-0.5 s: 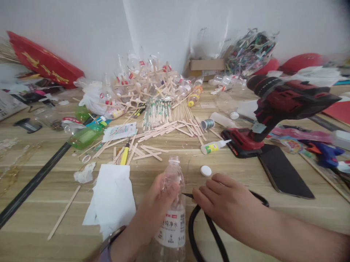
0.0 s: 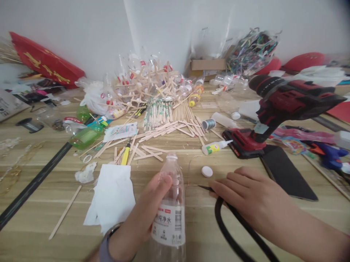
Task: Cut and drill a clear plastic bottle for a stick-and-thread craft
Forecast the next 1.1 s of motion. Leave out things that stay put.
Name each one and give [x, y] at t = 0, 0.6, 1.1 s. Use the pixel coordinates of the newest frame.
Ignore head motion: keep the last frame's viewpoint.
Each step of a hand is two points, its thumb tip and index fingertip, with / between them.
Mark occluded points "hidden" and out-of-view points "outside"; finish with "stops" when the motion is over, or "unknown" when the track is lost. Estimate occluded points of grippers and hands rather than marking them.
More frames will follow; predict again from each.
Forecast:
clear plastic bottle with white label: [169, 215] [163, 206] [159, 190]
black-handled scissors: [230, 204] [210, 204] [210, 196]
left hand: [172, 175]/[177, 178] [159, 167]/[170, 174] [151, 160]/[164, 164]
right hand: [220, 189]/[210, 193] [229, 189]/[219, 186] [278, 163]/[286, 166]

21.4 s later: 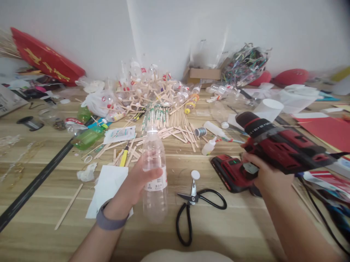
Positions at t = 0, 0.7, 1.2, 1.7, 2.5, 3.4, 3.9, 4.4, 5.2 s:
clear plastic bottle with white label: [155, 175] [155, 181] [153, 182] [153, 181] [158, 181] [159, 181] [161, 171] [163, 171] [167, 172]
black-handled scissors: [195, 203] [195, 203] [192, 203] [226, 195] [193, 168] [191, 170] [191, 170] [199, 168] [193, 172]
left hand: [164, 168]/[156, 153] [153, 160]/[161, 159] [150, 160]/[160, 162] [149, 160]/[159, 160] [158, 172]/[160, 158] [162, 179]/[162, 160] [168, 184]/[161, 158] unknown

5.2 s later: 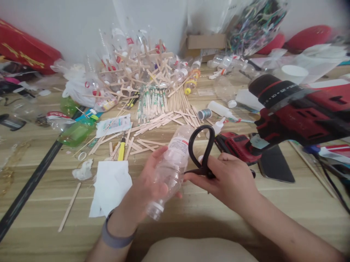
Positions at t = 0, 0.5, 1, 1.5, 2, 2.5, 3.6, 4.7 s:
clear plastic bottle with white label: [172, 167] [174, 164] [173, 159] [174, 151] [176, 147] [174, 152] [148, 196] [152, 198]
black-handled scissors: [203, 163] [203, 166] [202, 169] [201, 175] [209, 196] [204, 167] [206, 161] [193, 156]
left hand: [170, 185]/[167, 148] [181, 195]/[162, 143] [174, 183]/[162, 142] [181, 182]/[174, 153] [180, 188]/[174, 154] [177, 174]/[174, 150] [148, 161]/[168, 158] [160, 163]/[175, 178]
right hand: [186, 172]/[205, 173] [186, 172]/[208, 181] [185, 172]/[207, 182] [182, 175]/[203, 185] [181, 176]/[197, 194] [187, 176]/[208, 182] [191, 171]/[208, 173] [187, 160]/[205, 159]

